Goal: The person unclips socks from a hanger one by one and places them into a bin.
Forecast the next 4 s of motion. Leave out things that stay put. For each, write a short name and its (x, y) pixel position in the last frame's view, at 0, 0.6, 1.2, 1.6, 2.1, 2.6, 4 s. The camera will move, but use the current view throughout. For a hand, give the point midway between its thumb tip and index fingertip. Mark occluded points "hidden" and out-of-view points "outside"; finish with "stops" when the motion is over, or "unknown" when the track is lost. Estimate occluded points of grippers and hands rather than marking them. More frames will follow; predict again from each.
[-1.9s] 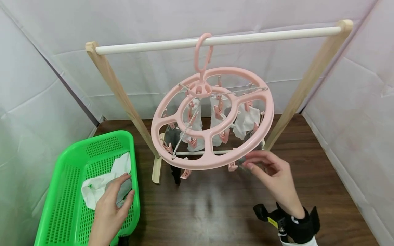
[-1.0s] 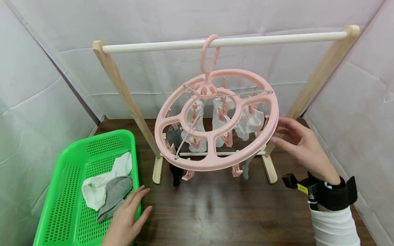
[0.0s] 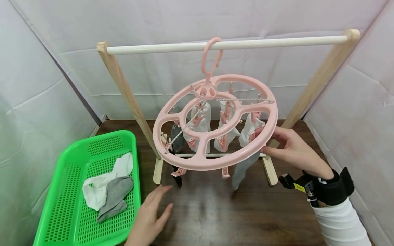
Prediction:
light grey sock: (242, 171) (242, 171) (227, 179) (226, 180) (219, 183) (194, 192) (106, 179)
left hand: (176, 192) (212, 179) (227, 174) (224, 174) (218, 177) (196, 177) (105, 168)
right hand: (256, 141) (246, 151) (237, 155) (236, 159) (236, 164) (236, 160) (240, 159)

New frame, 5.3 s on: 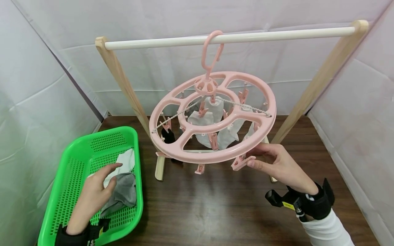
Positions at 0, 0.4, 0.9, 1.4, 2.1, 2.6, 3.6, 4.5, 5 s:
pink round clip hanger: (212, 116) (215, 117) (220, 116) (220, 116) (220, 116) (225, 116) (220, 113) (229, 115) (224, 113)
black sock: (169, 137) (169, 137) (169, 137) (169, 137) (179, 172) (191, 178) (219, 197) (218, 203) (204, 200)
left hand: (125, 168) (133, 173) (140, 175) (153, 167) (183, 153) (190, 160) (217, 188) (217, 193) (203, 192)
right hand: (244, 154) (245, 158) (243, 167) (226, 183) (224, 198) (224, 198) (209, 170) (217, 179) (223, 174)

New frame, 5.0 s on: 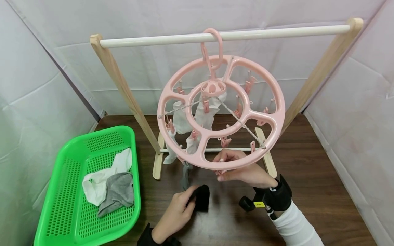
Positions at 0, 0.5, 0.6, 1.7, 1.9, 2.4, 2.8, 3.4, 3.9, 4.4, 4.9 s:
pink round clip hanger: (221, 111) (223, 107) (223, 107) (226, 105) (226, 105) (223, 111) (223, 109) (222, 111) (223, 109) stops
black sock: (201, 198) (164, 188) (159, 187) (106, 199) stops
grey sock: (187, 175) (187, 175) (187, 175) (187, 175) (187, 175) (187, 175) (187, 175) (211, 185) (203, 186) (204, 187) (206, 189)
left hand: (201, 190) (164, 179) (158, 177) (82, 164) (98, 165) (160, 170) (189, 163) (204, 172) (201, 180) (203, 183) (206, 186)
right hand: (220, 172) (226, 165) (227, 165) (244, 159) (244, 159) (243, 161) (241, 163) (240, 168) (224, 183) (215, 169) (204, 165)

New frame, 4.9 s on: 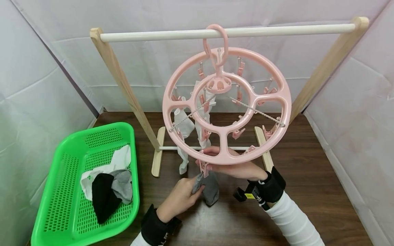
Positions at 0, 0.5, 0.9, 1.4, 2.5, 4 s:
grey sock: (207, 187) (203, 184) (198, 185) (176, 176) (103, 162) (132, 192)
left hand: (206, 184) (203, 184) (201, 183) (176, 175) (103, 164) (141, 171)
right hand: (204, 163) (206, 157) (209, 158) (215, 159) (215, 157) unknown

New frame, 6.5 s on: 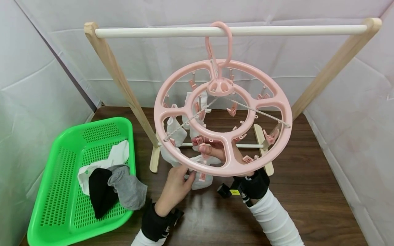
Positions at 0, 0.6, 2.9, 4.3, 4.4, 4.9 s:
white sock: (201, 172) (196, 173) (116, 184) stops
left hand: (198, 168) (191, 172) (89, 166) (136, 178) (141, 179) (158, 182)
right hand: (196, 144) (201, 137) (207, 151) (217, 122) (217, 118) (215, 109)

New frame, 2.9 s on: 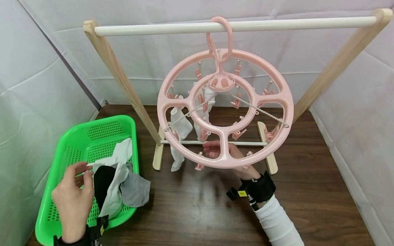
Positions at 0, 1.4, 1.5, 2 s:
left hand: (93, 164) (139, 176) (143, 176) (160, 180)
right hand: (209, 149) (220, 119) (219, 116) (217, 106)

